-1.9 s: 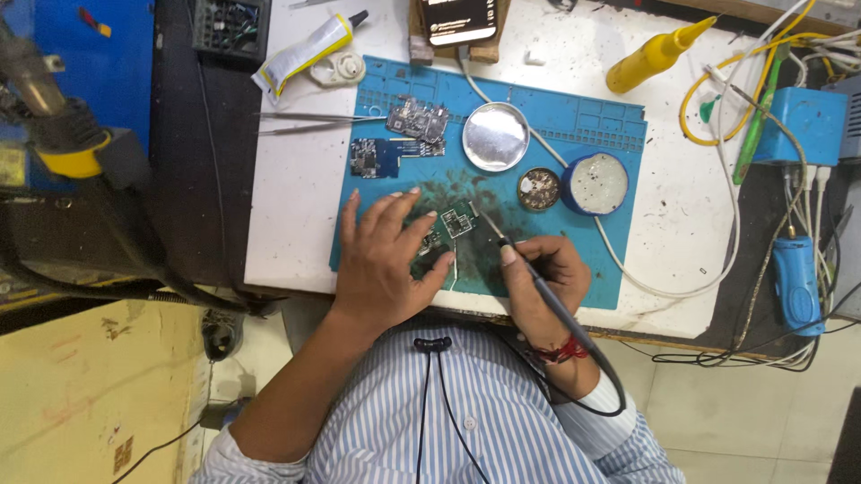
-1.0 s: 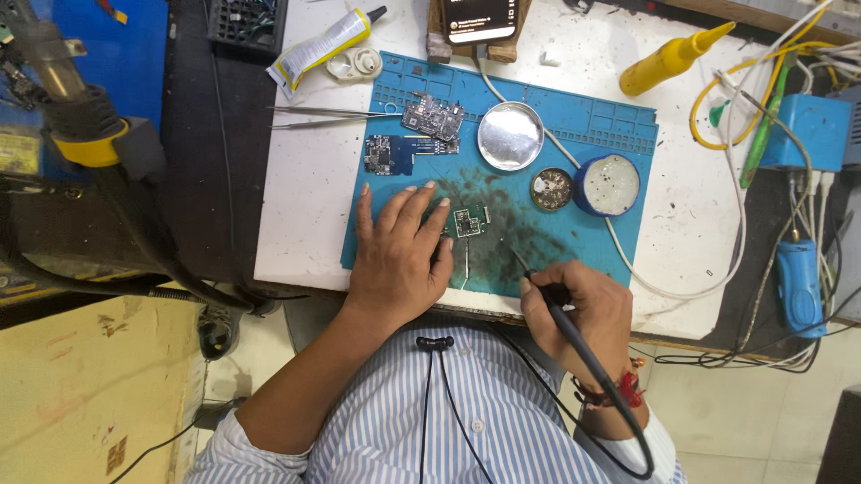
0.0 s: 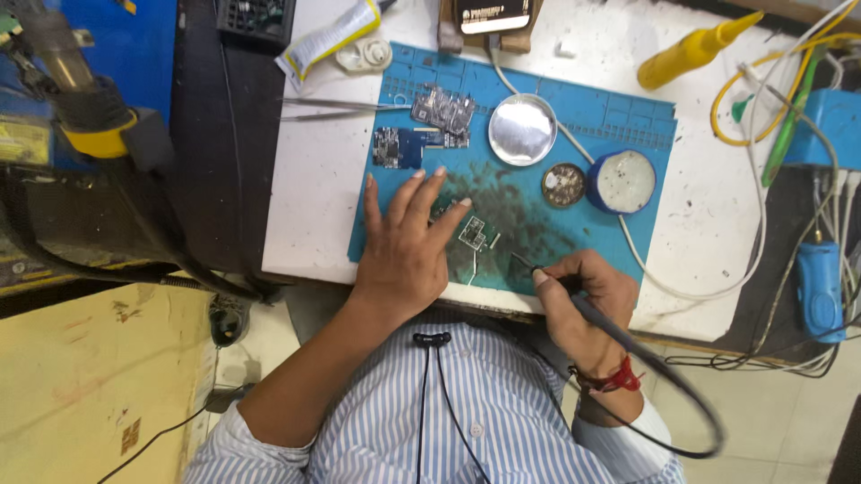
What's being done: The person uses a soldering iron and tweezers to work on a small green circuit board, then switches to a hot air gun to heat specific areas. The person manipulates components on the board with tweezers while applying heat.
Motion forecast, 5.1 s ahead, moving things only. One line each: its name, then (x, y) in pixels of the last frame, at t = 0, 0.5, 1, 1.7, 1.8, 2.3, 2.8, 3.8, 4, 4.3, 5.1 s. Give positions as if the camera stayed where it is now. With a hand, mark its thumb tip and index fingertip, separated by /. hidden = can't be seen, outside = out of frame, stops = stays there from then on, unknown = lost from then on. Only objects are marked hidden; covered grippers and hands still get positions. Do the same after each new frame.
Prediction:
black soldering iron: (581, 304) (535, 295) stops
left hand: (440, 245)/(461, 211) (444, 263)/(452, 249) (453, 274)/(454, 257) (465, 275)/(464, 250) stops
right hand: (543, 273)/(550, 276) (508, 272)/(520, 264) (511, 276)/(522, 276) (508, 275)/(519, 275) (508, 274)/(520, 275) (508, 272)/(518, 273) stops

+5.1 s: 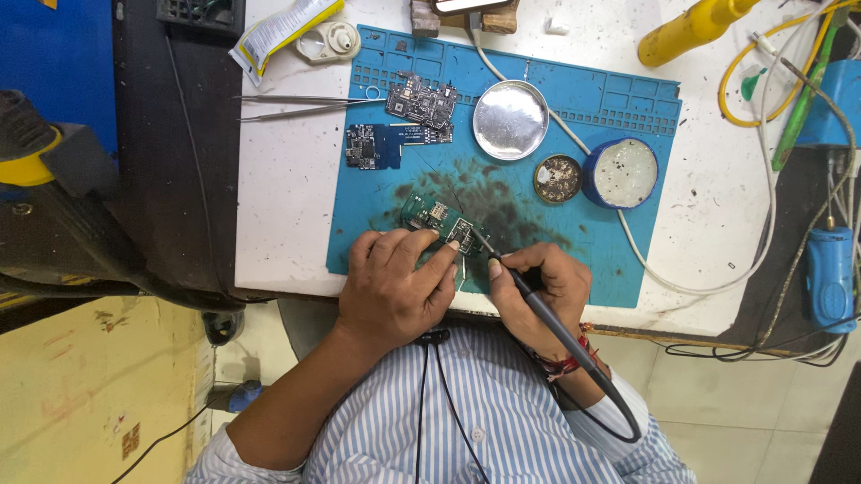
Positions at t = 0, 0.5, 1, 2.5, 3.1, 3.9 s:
right hand: (498, 264)/(509, 263) (498, 262)/(510, 262) (499, 262)/(511, 263) (499, 263)/(510, 263) (499, 266)/(511, 267) (487, 256)/(500, 232)

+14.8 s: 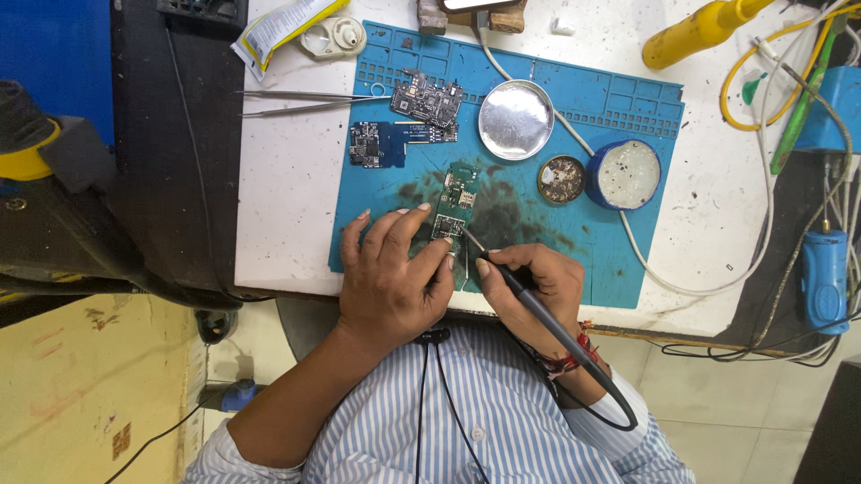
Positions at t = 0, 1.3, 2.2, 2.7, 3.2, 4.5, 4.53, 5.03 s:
black soldering iron: (525, 294) (523, 293) (525, 293) (525, 296) (523, 298) (256, 222) (239, 205) outside
left hand: (448, 263)/(443, 244) (448, 263)/(443, 244) (448, 263)/(443, 244) (448, 263)/(443, 244) (448, 263)/(443, 244) (418, 387)/(422, 315) (409, 383)/(410, 316) (293, 348)/(293, 337)
right hand: (484, 264)/(495, 256) (484, 264)/(495, 254) (486, 262)/(497, 256) (485, 264)/(496, 258) (483, 267)/(494, 258) (234, 176)/(241, 137) (198, 140)/(199, 99) outside

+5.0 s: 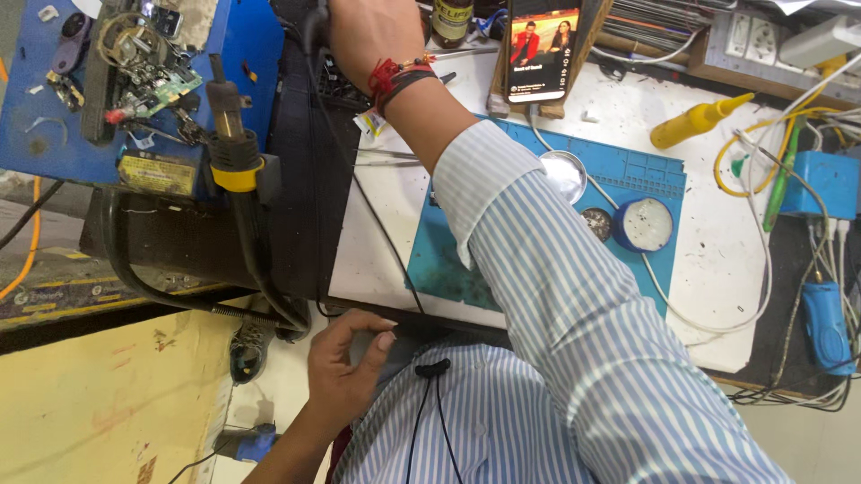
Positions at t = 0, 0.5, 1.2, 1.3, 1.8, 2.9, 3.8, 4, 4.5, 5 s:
black soldering iron: (318, 24) (328, 18) (310, 33) (312, 36) (346, 67) (346, 67) (346, 67) hidden hidden hidden
black hot air gun with yellow collar: (237, 176) (238, 177) (232, 168) (233, 170) (150, 147) (336, 254) (401, 284) (414, 269) (422, 269) (431, 261)
metal tweezers: (390, 159) (390, 159) (390, 159) (390, 159) (390, 159) (390, 159) (473, 189) (602, 243) (595, 193) (575, 143)
left hand: (385, 332)/(384, 324) (291, 245)/(235, 229) (283, 239)/(250, 221) (282, 241)/(250, 222) (253, 241)/(192, 230) (308, 362)/(295, 315) (370, 309)/(354, 292) (422, 263)/(410, 256) (406, 256)/(400, 263) (404, 240)/(402, 252)
right hand: (341, 16)/(339, 10) (349, 23)/(340, 7) (328, 35)/(321, 20) (341, 43)/(329, 3) (378, 278)/(373, 247) (528, 173)/(558, 132) (452, 165)/(462, 162) (558, 204)/(562, 204) (544, 205)/(554, 187) (528, 114)/(545, 86)

